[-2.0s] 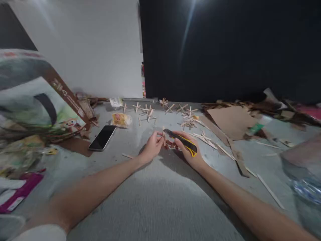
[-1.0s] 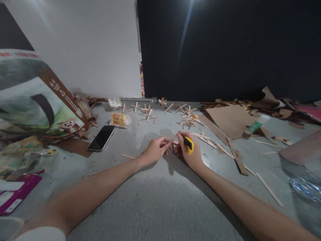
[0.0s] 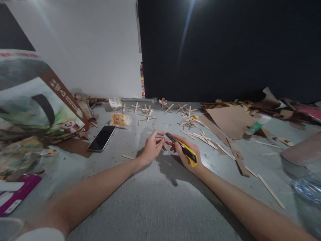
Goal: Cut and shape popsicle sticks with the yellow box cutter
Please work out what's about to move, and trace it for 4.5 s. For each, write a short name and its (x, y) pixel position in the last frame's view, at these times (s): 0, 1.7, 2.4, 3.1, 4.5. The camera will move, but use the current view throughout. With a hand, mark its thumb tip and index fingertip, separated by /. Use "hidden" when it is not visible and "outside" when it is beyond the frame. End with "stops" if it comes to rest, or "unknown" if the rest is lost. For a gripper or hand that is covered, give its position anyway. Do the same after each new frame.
yellow box cutter: (185, 149) (180, 156) (185, 158) (179, 159) (182, 158)
right hand: (175, 143)/(171, 137) (170, 147)/(169, 141) (174, 148)/(173, 141) (169, 150)/(169, 143) (172, 148)/(169, 141)

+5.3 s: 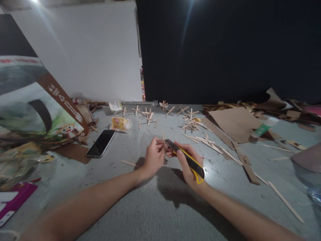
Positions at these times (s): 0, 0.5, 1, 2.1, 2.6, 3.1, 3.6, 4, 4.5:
yellow box cutter: hidden hidden hidden (188, 183) (292, 203) (296, 215) (179, 196) (179, 152) (189, 144)
wooden popsicle stick: (164, 141) (161, 134) (157, 135) (156, 135) (161, 139) (165, 144) (161, 141) stops
wooden popsicle stick: (285, 202) (285, 202) (285, 202) (285, 202) (278, 197) (230, 193) (182, 189) (172, 177) (172, 165)
left hand: (170, 142)/(163, 145) (165, 136)/(163, 139) (160, 133)/(157, 141) (157, 134)/(153, 141) unknown
right hand: (177, 151)/(173, 147) (178, 149)/(173, 147) (175, 152)/(171, 150) (191, 150)/(181, 142) (269, 185)/(291, 207) (259, 187)/(268, 198) (179, 178)/(186, 185) (180, 148)/(180, 142) (189, 145)/(183, 142)

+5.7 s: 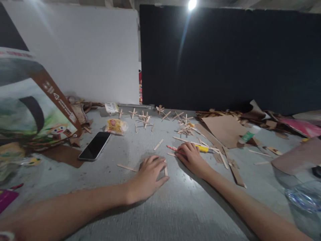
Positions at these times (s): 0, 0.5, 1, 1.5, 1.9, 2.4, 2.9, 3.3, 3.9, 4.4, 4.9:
red pencil: (180, 151) (187, 143) (187, 167) (192, 165) (191, 166) (191, 167) stops
left hand: (167, 178)/(169, 168) (167, 178)/(166, 159) stops
right hand: (177, 153)/(177, 152) (188, 146)/(188, 147) (176, 160)/(178, 163) (177, 157)/(172, 162) (173, 161)/(171, 167) (173, 161)/(169, 166) (172, 167)/(169, 167) (171, 166)/(170, 167) stops

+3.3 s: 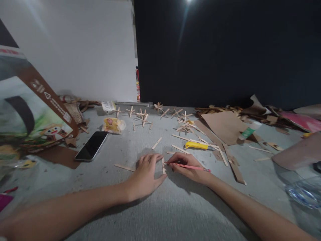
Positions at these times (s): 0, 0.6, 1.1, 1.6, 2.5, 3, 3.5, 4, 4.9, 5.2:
left hand: (164, 175)/(163, 157) (164, 175)/(163, 158) (164, 175)/(162, 156) (164, 174)/(163, 157) (163, 172)/(163, 157) (161, 171)/(163, 157) (163, 173)/(163, 157) (165, 176)/(163, 157) (165, 176)/(163, 157) (160, 165)/(162, 154)

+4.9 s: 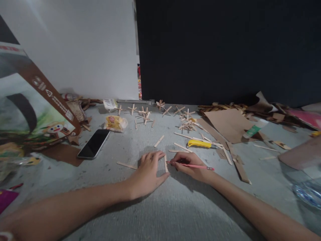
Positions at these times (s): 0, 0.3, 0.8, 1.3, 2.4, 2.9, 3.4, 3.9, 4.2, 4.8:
left hand: (168, 174)/(166, 155) (162, 163)/(164, 152) (168, 174)/(164, 154) stops

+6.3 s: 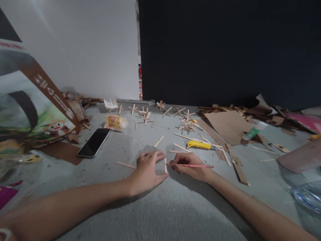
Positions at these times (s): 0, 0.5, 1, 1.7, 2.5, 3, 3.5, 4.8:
left hand: (165, 175)/(166, 155) (166, 175)/(166, 155) (166, 175)/(165, 155) (166, 175)/(166, 154) (166, 174)/(166, 156) (166, 175)/(166, 156) (166, 175)/(165, 156) (167, 177)/(167, 170)
right hand: (170, 166)/(174, 169) (170, 166)/(174, 169) (171, 166)/(175, 168) (171, 164)/(174, 168) (171, 167)/(174, 170) (170, 167)/(175, 170) (171, 163)/(174, 167) (172, 156)/(174, 159)

